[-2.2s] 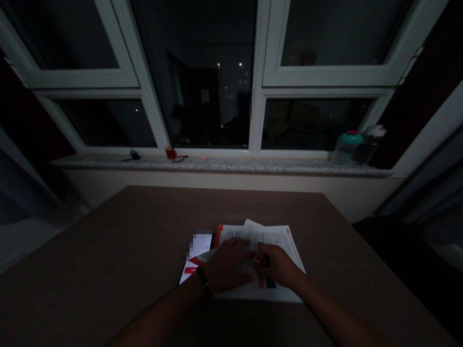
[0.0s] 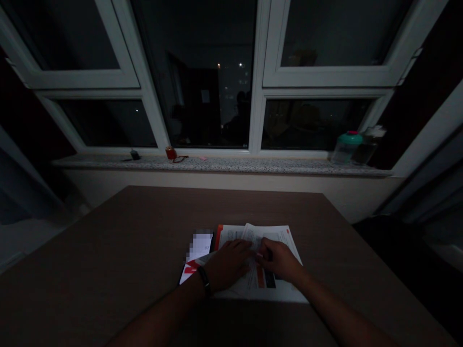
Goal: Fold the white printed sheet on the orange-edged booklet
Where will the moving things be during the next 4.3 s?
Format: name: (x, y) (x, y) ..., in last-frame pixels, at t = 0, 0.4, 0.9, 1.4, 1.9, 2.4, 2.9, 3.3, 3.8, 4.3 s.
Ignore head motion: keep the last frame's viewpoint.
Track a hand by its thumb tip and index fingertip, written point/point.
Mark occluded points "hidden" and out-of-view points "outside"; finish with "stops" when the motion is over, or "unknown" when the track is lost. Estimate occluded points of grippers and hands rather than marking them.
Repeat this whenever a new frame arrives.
right hand: (259, 257)/(263, 257) (260, 253)/(265, 255) (262, 253)/(268, 254) (267, 245)/(273, 249) (259, 258)/(265, 262) (269, 250)/(273, 253) (267, 251)/(272, 254) (264, 253)/(268, 255) (265, 253)/(269, 256) (270, 245)/(275, 249)

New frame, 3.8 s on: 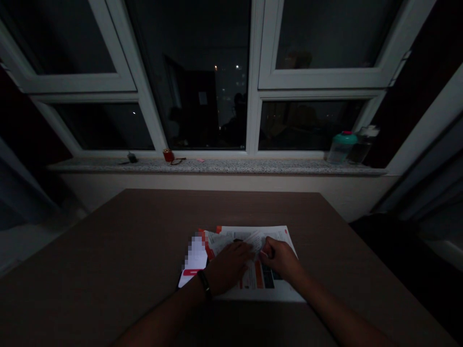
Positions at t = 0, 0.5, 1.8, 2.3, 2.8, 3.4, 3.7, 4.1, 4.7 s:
white printed sheet with orange edge: (235, 251) (234, 251) (235, 253) (235, 253) (235, 254) (235, 252) (235, 253) (231, 249) (229, 240)
left hand: (245, 266)/(258, 257) (245, 266)/(257, 256) (245, 264)/(258, 255) (245, 266)/(258, 255) (244, 265)/(257, 255) (246, 268)/(258, 254) (246, 269)/(257, 255) (239, 267)/(257, 256) (247, 258)/(248, 262)
right hand: (264, 254)/(268, 256) (269, 245)/(273, 249) (271, 241)/(275, 246) (262, 252)/(267, 253) (270, 244)/(274, 248) (265, 249)/(269, 253) (271, 244)/(274, 247) (270, 243)/(274, 247) (266, 249)/(270, 251)

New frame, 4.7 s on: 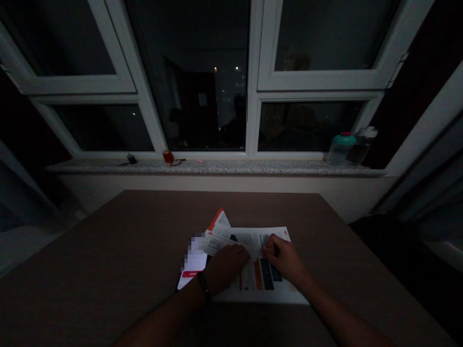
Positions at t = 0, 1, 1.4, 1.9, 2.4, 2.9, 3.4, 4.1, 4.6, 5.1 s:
white printed sheet with orange edge: (229, 241) (228, 243) (228, 243) (229, 243) (229, 243) (228, 243) (229, 252) stops
left hand: (246, 260)/(248, 263) (247, 261)/(251, 261) (249, 261)/(252, 262) (248, 264)/(251, 265) (250, 266)/(255, 265) (250, 270)/(256, 265) (249, 271)/(258, 260) (245, 265)/(252, 253) (243, 263)/(249, 240) (243, 262)/(252, 263)
right hand: (266, 250)/(269, 253) (261, 261)/(255, 260) (262, 262)/(256, 263) (266, 263)/(262, 264) (270, 247)/(267, 250) (268, 245)/(267, 246) (270, 248)/(270, 250) (269, 248)/(264, 243) (267, 248)/(263, 243) (267, 254)/(256, 255)

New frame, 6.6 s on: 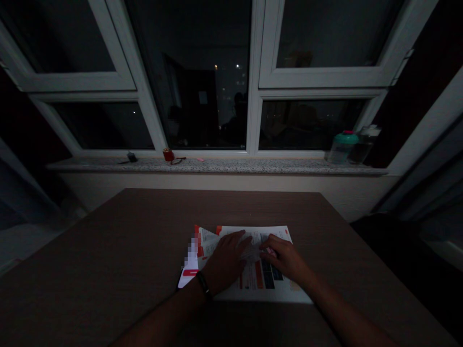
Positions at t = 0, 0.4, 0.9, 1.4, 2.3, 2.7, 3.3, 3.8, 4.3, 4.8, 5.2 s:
white printed sheet with orange edge: (233, 252) (237, 252) (243, 263) (248, 268) (247, 266) (249, 266) (251, 266) (251, 266) (253, 264) (248, 260) (245, 256)
left hand: (242, 260)/(252, 240) (241, 257)/(242, 236) (236, 254)/(250, 241) (239, 252)/(253, 245) (247, 255)/(254, 245) (241, 256)/(246, 248) (247, 271)/(253, 252) (247, 273)/(254, 251) (248, 266)/(256, 251) (242, 245)/(248, 233) (249, 260)/(254, 242)
right hand: (261, 255)/(260, 252) (261, 260)/(258, 257) (270, 245)/(265, 243) (268, 247)/(259, 242) (267, 246)/(260, 246) (275, 243)/(267, 242) (276, 243)/(267, 238) (276, 243)/(266, 237) (275, 244)/(262, 233) (269, 249)/(259, 230) (266, 256)/(251, 244)

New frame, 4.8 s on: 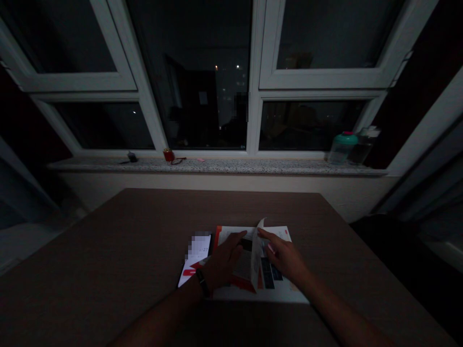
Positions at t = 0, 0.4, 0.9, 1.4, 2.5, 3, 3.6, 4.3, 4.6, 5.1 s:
white printed sheet with orange edge: (247, 260) (244, 256) (244, 255) (242, 255) (243, 250) stops
left hand: (242, 245)/(248, 233) (249, 260)/(253, 242) (245, 263)/(254, 252) (247, 265)/(252, 251) (247, 269)/(252, 249) (253, 283)/(253, 249) (246, 268)/(251, 249) (247, 266)/(252, 250) (246, 267)/(251, 249) (246, 273)/(254, 251)
right hand: (269, 249)/(258, 230) (266, 256)/(251, 245) (268, 251)/(256, 248) (266, 267)/(251, 269) (268, 259)/(253, 258) (267, 267)/(257, 272) (260, 270)/(256, 267) (262, 267)/(258, 266) (264, 265)/(257, 265) (259, 261)/(256, 256)

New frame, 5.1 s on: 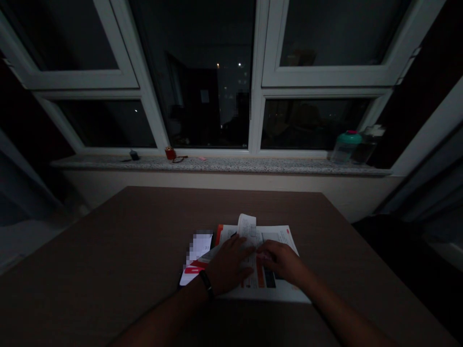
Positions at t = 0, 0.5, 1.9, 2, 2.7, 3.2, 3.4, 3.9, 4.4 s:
left hand: (248, 272)/(256, 250) (248, 272)/(256, 251) (245, 267)/(256, 250) (245, 267)/(255, 251) (245, 265)/(255, 249) (246, 266)/(255, 249) (246, 266)/(255, 249) (238, 265)/(251, 249) (244, 269)/(252, 251)
right hand: (261, 260)/(258, 255) (258, 258)/(257, 257) (258, 267)/(260, 266) (258, 267)/(259, 265) (259, 266)/(255, 264) (258, 267)/(255, 267) (259, 274)/(255, 272) (257, 274)/(255, 273) (256, 265)/(257, 265)

